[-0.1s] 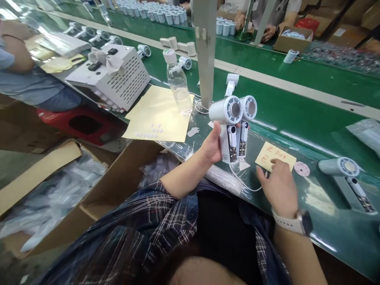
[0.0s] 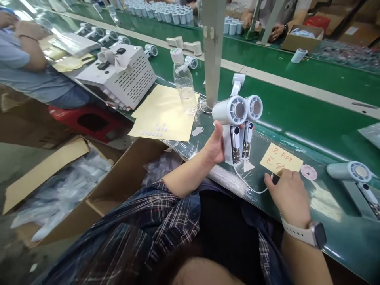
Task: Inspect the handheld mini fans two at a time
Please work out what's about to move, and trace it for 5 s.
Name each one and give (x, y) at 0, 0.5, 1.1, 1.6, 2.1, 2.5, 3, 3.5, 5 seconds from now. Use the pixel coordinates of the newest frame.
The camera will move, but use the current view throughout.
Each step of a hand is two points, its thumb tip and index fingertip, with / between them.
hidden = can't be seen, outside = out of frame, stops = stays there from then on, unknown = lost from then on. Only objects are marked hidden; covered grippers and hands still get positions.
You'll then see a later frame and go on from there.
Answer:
light blue mini fan: (232, 127) (234, 130) (222, 127) (230, 138) (247, 133) (266, 143) (272, 148) (264, 142) (277, 156)
light blue mini fan: (250, 123) (259, 125) (244, 124) (255, 130) (309, 169) (310, 169) (303, 166) (295, 170) (314, 175)
white charging cable: (251, 188) (226, 187) (229, 183) (236, 185) (244, 171) hidden hidden hidden hidden
left hand: (220, 116)/(246, 129) (219, 114)/(248, 133) (209, 116)/(241, 130) (207, 132)/(242, 144) (246, 134)/(257, 137) (269, 176)/(263, 151) (276, 182)/(268, 157) (270, 166)/(262, 151) (271, 164)/(262, 153)
right hand: (266, 171)/(272, 171) (233, 177)/(236, 184) (240, 175)/(237, 183) (247, 173)/(242, 182) (278, 180)/(279, 171) (294, 185)/(290, 173) (294, 186)/(282, 169) (290, 181)/(281, 173) (319, 184)/(295, 170)

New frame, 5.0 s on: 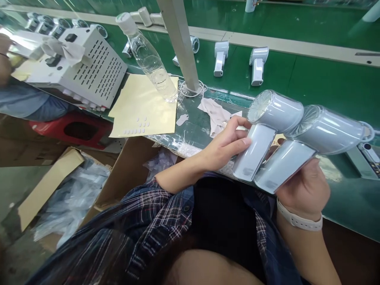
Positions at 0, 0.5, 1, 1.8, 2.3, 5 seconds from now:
light blue mini fan: (264, 131) (265, 135) (266, 130) (262, 133) (256, 148) (192, 79)
light blue mini fan: (309, 144) (306, 146) (323, 148) (296, 144) (302, 167) outside
left hand: (256, 141)/(249, 131) (266, 163)/(270, 144) (260, 140)/(263, 131) (261, 139)/(245, 133) (261, 154)/(260, 138) (232, 110)/(214, 99)
right hand: (314, 153)/(287, 143) (313, 148)/(284, 150) (343, 154)/(305, 148) (300, 142)/(285, 136) (260, 169)/(286, 143) outside

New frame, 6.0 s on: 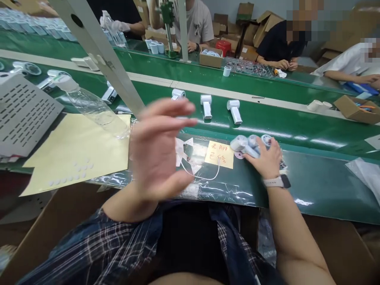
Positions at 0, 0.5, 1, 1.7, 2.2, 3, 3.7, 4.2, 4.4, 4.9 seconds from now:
white charging cable: (201, 177) (201, 177) (201, 177) (201, 177) (211, 180) (188, 182) (187, 184) (198, 186) (199, 182) (201, 181)
light blue mini fan: (235, 110) (235, 110) (231, 103) (188, 138) (190, 150) (174, 138) (162, 137) (172, 139) (166, 134) (179, 152)
light blue mini fan: (206, 105) (206, 105) (206, 105) (204, 124) (212, 123) (202, 130) (195, 129) (202, 134) (194, 124) (219, 163)

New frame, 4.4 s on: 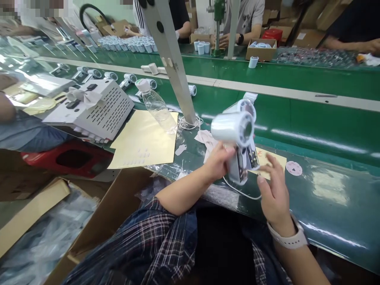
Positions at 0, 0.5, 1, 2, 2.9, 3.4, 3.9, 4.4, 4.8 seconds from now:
light blue mini fan: (235, 141) (228, 154) (237, 160) (238, 164) (237, 161) (236, 160) (235, 171) (243, 208) (238, 197)
light blue mini fan: (248, 127) (270, 175) (275, 176) (269, 175) (269, 174) (273, 174) (255, 174) (259, 226) (258, 207)
left hand: (236, 154)/(249, 145) (229, 149)/(236, 162) (245, 180)/(238, 163) (246, 186)/(241, 171) (245, 177)/(239, 170) (246, 174)/(236, 164) (226, 163)/(239, 181) (239, 192)/(246, 220) (235, 187)/(241, 211)
right hand: (258, 176)/(257, 177) (269, 183)/(261, 172) (276, 181)/(267, 175) (262, 190)/(259, 173) (267, 186)/(260, 173) (265, 183)/(264, 176) (259, 187)/(262, 196) (249, 204)/(235, 184) (274, 158)/(264, 167)

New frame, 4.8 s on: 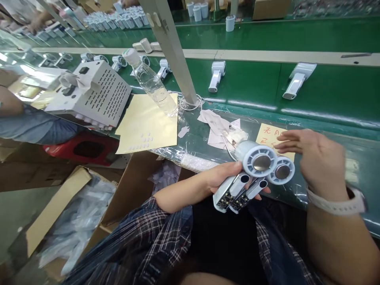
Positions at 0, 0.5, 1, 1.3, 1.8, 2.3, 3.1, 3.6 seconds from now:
light blue mini fan: (245, 172) (248, 147) (263, 143) (262, 143) (267, 143) (267, 145) (262, 151) (259, 154)
light blue mini fan: (267, 180) (289, 159) (304, 153) (302, 157) (314, 155) (302, 156) (300, 163) (294, 164)
left hand: (242, 160)/(247, 186) (260, 154)/(264, 147) (266, 162)/(267, 141) (277, 166)/(267, 140) (264, 163)/(259, 134) (262, 164)/(260, 140) (269, 169)/(269, 150) (270, 164)/(263, 154)
right hand: (287, 130)/(274, 141) (293, 173)/(282, 158) (310, 157)/(287, 151) (306, 155)/(279, 155) (324, 160)/(304, 150) (298, 157)/(297, 150) (296, 163)/(292, 153) (302, 157)/(285, 156)

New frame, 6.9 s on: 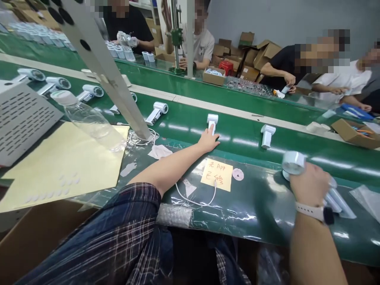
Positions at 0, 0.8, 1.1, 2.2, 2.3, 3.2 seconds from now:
light blue mini fan: hidden (196, 178) (222, 192) (239, 181) (248, 189) (253, 204)
light blue mini fan: (212, 123) (156, 162) stops
left hand: (218, 141)/(219, 136) (169, 191)/(174, 179) (203, 233)/(205, 183) (196, 204)/(212, 189) (197, 204)/(213, 195) (201, 205)/(209, 203)

